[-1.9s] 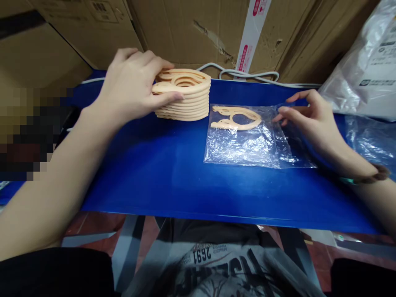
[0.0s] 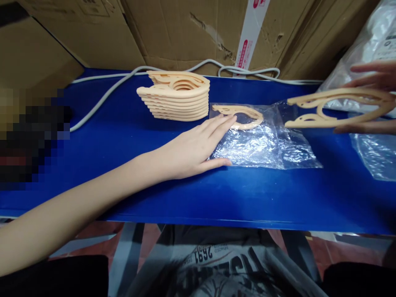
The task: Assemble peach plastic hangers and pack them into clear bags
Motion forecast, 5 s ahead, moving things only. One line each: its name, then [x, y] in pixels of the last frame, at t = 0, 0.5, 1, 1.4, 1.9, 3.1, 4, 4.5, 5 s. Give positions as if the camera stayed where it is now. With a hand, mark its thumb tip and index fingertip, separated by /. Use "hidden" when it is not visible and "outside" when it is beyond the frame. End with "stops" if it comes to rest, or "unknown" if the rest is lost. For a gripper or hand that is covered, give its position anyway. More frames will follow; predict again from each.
peach folding hanger: [265, 136] [264, 143] [243, 146] [240, 145] stops
peach folding hanger: [174, 83] [174, 83] [174, 83] [174, 83] [174, 83] [240, 139] [255, 137] [268, 130] hidden
left hand: [231, 161]/[237, 119] [229, 162]/[234, 124] [228, 156]/[234, 120] [230, 157]/[234, 119] [171, 73]/[165, 20] [241, 167]/[233, 111] [248, 165]/[244, 115] [244, 157]/[246, 107] [231, 146]/[231, 129]

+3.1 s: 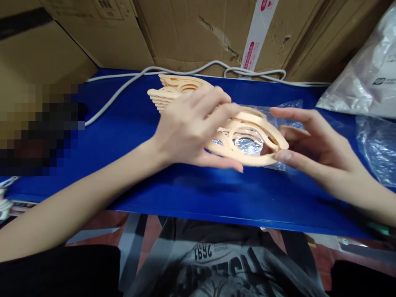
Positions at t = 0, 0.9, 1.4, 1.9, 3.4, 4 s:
peach folding hanger: [243, 138] [257, 136] [271, 130] hidden [247, 123] [243, 119]
left hand: [243, 166]/[237, 111] [250, 164]/[248, 115] [246, 156]/[250, 108] [234, 146]/[234, 129] [220, 132]/[215, 126] [217, 124]/[218, 127]
right hand: [272, 150]/[267, 112] [257, 164]/[255, 111] [272, 154]/[278, 92] unknown

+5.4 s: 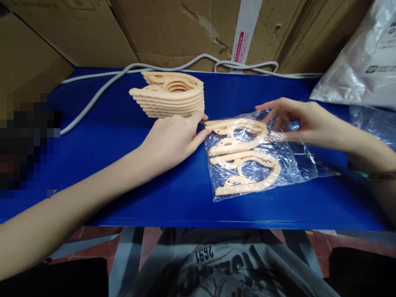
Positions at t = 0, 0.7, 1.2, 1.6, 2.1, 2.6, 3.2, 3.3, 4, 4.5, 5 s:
clear plastic bag: [260, 154] [259, 154] [260, 153] [253, 144] [252, 140] stops
peach folding hanger: [246, 172] [245, 172] [246, 171] [237, 156] [234, 150] stops
peach folding hanger: [237, 136] [236, 136] [236, 136] [235, 122] [235, 117] stops
peach folding hanger: [169, 84] [169, 84] [169, 84] [169, 84] [169, 84] [169, 84] [168, 83] [170, 75] [243, 135] [268, 120] [318, 124]
left hand: [206, 128]/[204, 120] [201, 125]/[202, 115] [203, 153]/[205, 149] [203, 131]/[202, 126] [196, 129]/[194, 133] [177, 74]/[161, 39] [178, 84]/[165, 66] [187, 89]/[162, 50] [232, 158]/[230, 100] [230, 172]/[238, 106] [221, 173]/[227, 124]
right hand: [265, 137]/[252, 109] [266, 136]/[251, 113] [259, 139]/[249, 113] [263, 133]/[251, 109] [256, 129]/[253, 103] [257, 130]/[251, 102] [294, 107]/[274, 87] [295, 106]/[275, 89] [267, 132]/[258, 102] [266, 148]/[259, 91] [326, 138]/[304, 117]

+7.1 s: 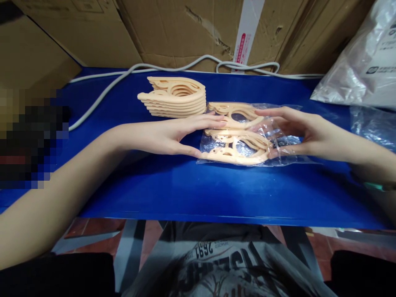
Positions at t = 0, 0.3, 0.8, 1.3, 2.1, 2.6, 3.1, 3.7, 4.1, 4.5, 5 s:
peach folding hanger: [173, 88] [173, 88] [173, 88] [173, 88] [173, 88] [173, 88] [173, 88] [173, 85] [218, 115] [228, 130] [250, 119]
left hand: [210, 158]/[230, 124] [207, 158]/[229, 123] [208, 156]/[229, 124] [206, 157]/[229, 129] [209, 153]/[227, 123] [203, 130]/[228, 113] [190, 92]/[172, 59] [189, 91]/[173, 68] [236, 139]/[221, 89] [244, 152]/[243, 101] [235, 145]/[230, 91]
right hand: [272, 155]/[248, 112] [270, 155]/[248, 116] [265, 151]/[248, 120] [266, 155]/[246, 124] [265, 148]/[252, 123] [274, 134]/[256, 115] [280, 112]/[277, 93] [285, 103]/[295, 91] [264, 135]/[260, 122] [262, 133]/[251, 111] [280, 118]/[278, 96]

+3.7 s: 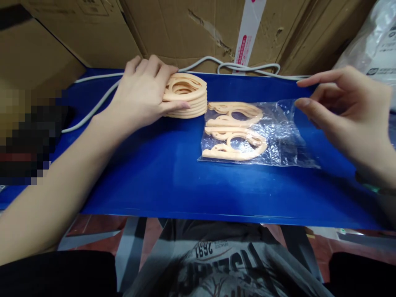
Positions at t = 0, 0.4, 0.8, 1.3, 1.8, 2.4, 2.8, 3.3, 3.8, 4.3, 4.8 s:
peach folding hanger: [176, 86] [219, 115] [229, 130] [250, 120] [256, 129] hidden hidden hidden [257, 128] [242, 129] [233, 131]
left hand: [191, 91]/[175, 69] [237, 139]/[222, 90] [244, 152]/[244, 102] [236, 145]/[231, 92] [245, 151]/[241, 103] [225, 145]/[226, 113] [227, 145]/[227, 117] [226, 145]/[228, 117] [227, 145]/[229, 117] [226, 144]/[228, 115] [224, 143]/[228, 118]
right hand: [285, 104]/[295, 92] [264, 135]/[260, 122] [262, 133]/[251, 111] [280, 118]/[278, 97] [253, 156]/[255, 98] unknown

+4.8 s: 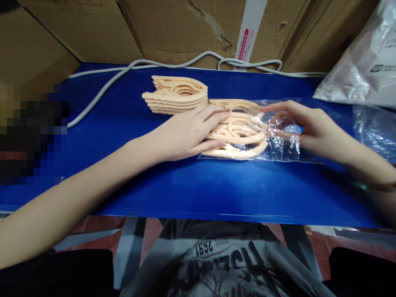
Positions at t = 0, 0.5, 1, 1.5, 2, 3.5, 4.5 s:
clear plastic bag: [256, 132] [259, 134] [262, 135] [249, 131] [248, 131] [246, 124] [239, 84]
peach folding hanger: [236, 106] [236, 106] [240, 108] [247, 109] [247, 108] [244, 102] hidden
peach folding hanger: [235, 130] [239, 131] [236, 123] [241, 125] [241, 125] [239, 119] hidden
left hand: [225, 141]/[229, 115] [235, 164]/[246, 129] [266, 172]/[278, 145] [281, 169]/[277, 162] [280, 170]/[280, 167] [268, 150]/[268, 146] [255, 148]/[248, 119]
right hand: [267, 134]/[257, 111] [275, 118]/[289, 89] [286, 108]/[289, 83] [279, 122]/[280, 79] [262, 132]/[264, 87] [257, 122]/[251, 101] [241, 75]/[241, 70]

